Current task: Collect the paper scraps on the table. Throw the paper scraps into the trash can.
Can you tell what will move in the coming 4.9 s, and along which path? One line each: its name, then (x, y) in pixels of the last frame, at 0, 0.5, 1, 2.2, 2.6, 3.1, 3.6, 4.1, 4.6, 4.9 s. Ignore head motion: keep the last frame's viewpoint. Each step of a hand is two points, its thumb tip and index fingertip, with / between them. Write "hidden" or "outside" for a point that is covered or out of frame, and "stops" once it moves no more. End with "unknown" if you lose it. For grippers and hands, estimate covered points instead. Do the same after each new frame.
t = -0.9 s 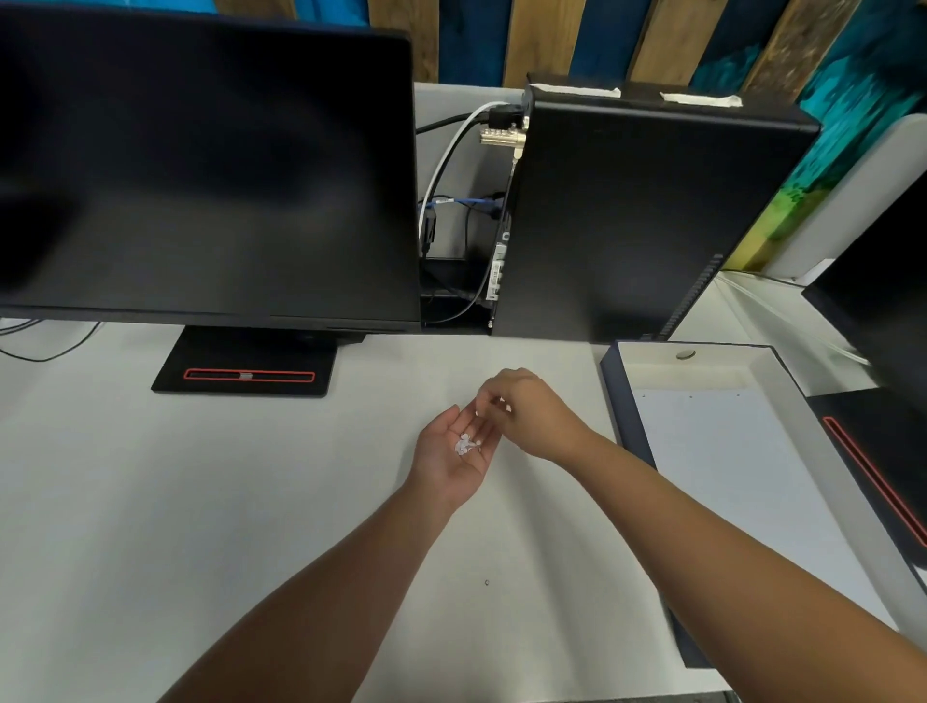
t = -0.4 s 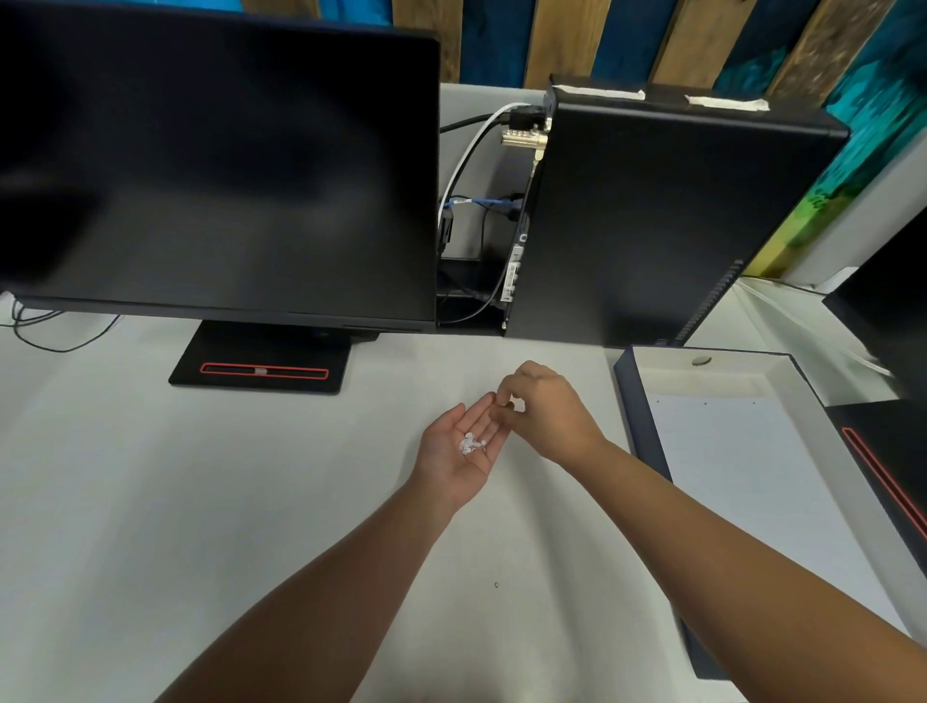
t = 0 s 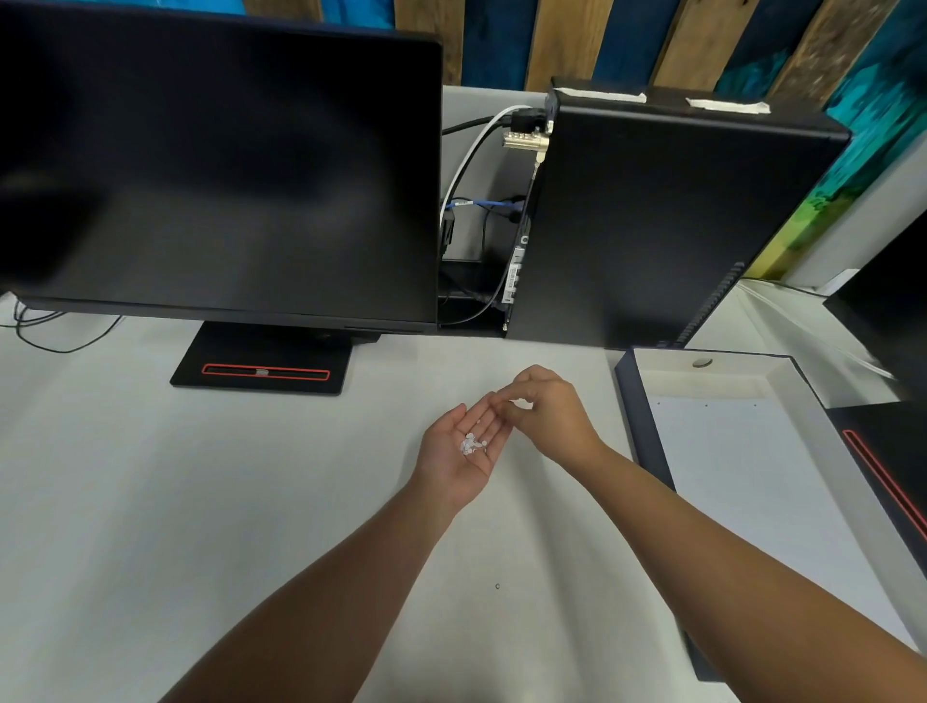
bunch of white paper scraps: (472, 444) (429, 436) (418, 426) (487, 495) (567, 584) (665, 630) outside outside (476, 677) (467, 678)
white trash can swing lid: hidden hidden hidden outside outside outside outside outside (517, 678) (518, 653)
left hand: (472, 407)/(503, 400) (429, 403)/(457, 390) (415, 390)/(442, 376) (486, 455)/(515, 442) (566, 532)/(604, 529) (675, 575)/(726, 596) (683, 691)/outside outside (495, 656)/(515, 672) (484, 657)/(502, 674)
right hand: (500, 403)/(487, 397) (548, 462)/(545, 475) (505, 483)/(512, 440) (581, 483)/(569, 468) (686, 601)/(681, 617) outside outside outside outside/(528, 693) outside/(518, 687)

